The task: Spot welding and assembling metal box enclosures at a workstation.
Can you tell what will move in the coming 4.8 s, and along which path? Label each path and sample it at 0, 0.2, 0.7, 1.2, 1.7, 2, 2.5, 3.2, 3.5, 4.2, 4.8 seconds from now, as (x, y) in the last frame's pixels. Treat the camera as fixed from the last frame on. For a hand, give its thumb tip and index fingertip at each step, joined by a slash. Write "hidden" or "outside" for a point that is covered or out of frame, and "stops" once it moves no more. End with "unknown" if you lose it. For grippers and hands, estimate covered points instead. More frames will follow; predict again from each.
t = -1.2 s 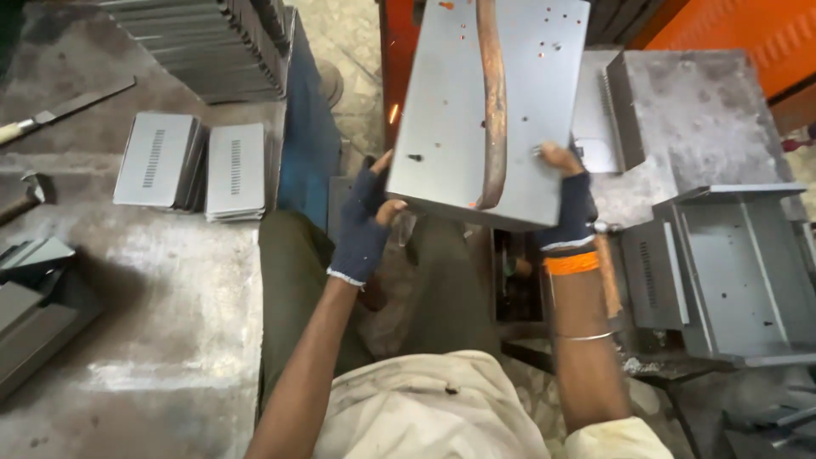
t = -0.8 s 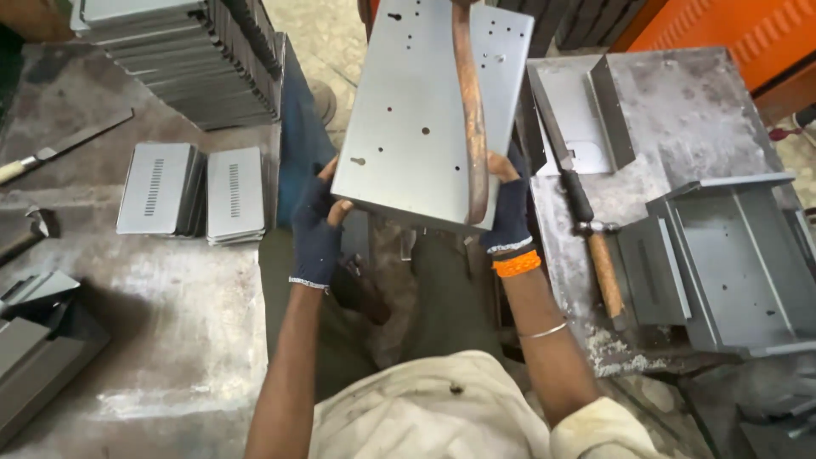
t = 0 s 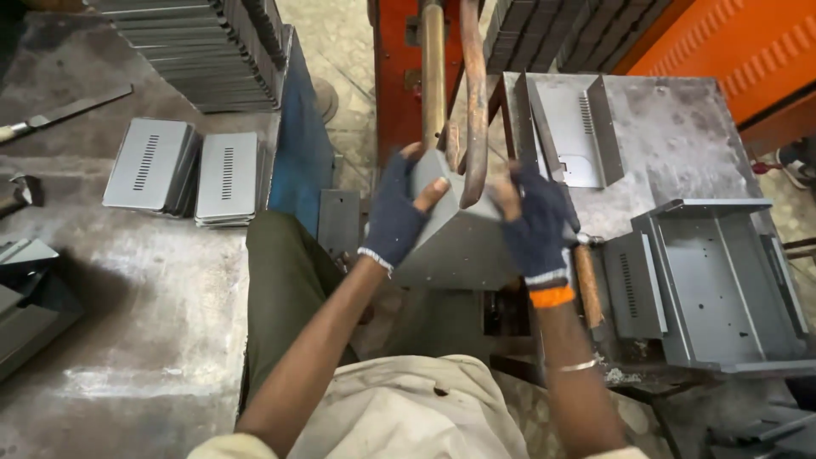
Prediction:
grey sheet-metal box enclosure: (456, 227) (462, 207) (541, 169) (537, 168) (535, 183) (539, 158) (541, 172) (476, 251) (469, 251) (371, 142) (370, 147)
left hand: (438, 179)/(407, 146) (442, 179)/(421, 136) (449, 209)/(439, 149) (447, 208)/(439, 148) (447, 211)/(436, 153) (451, 188)/(437, 135) (418, 170)/(446, 149) (384, 220)/(399, 228) (402, 200)/(397, 233) (437, 138)/(418, 141) (423, 143)/(414, 140)
right hand: (511, 183)/(524, 165) (480, 152)/(490, 164) (497, 139)/(513, 162) (496, 139)/(514, 163) (505, 177)/(514, 175) (504, 151)/(515, 149) (499, 151)/(516, 166) (534, 243)/(540, 236) (528, 239)/(542, 213) (463, 208)/(489, 158) (464, 217)/(487, 159)

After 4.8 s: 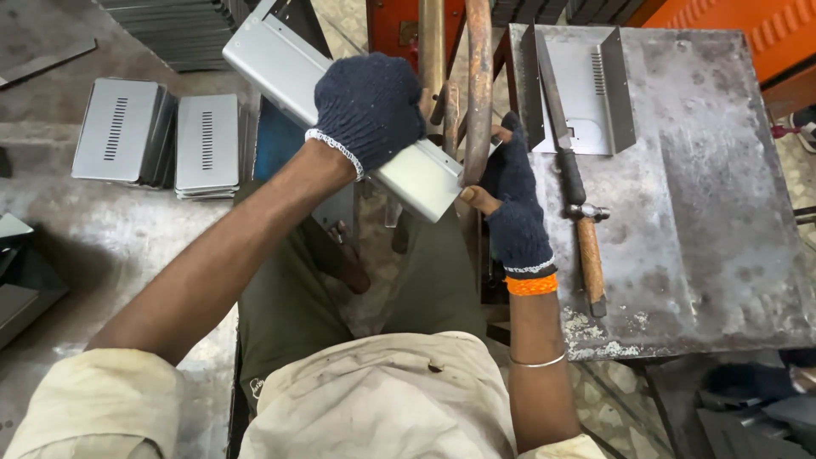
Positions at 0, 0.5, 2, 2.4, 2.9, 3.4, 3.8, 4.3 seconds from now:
grey sheet-metal box enclosure: (354, 117) (354, 111) (358, 118) (364, 118) (370, 109) (385, 97) (385, 103) (352, 154)
left hand: (416, 112)/(405, 108) (421, 95)/(401, 110) (427, 122)/(417, 111) (439, 107)/(414, 116) (435, 112)/(422, 109) (453, 90)/(439, 83) (456, 96)/(432, 99) (430, 140)/(409, 152)
right hand: (462, 196)/(488, 130) (463, 191)/(493, 130) (465, 196)/(492, 143) (467, 194)/(505, 134) (494, 179)/(502, 129) (562, 137)/(506, 121) (550, 149)/(503, 135) (532, 191)/(520, 150)

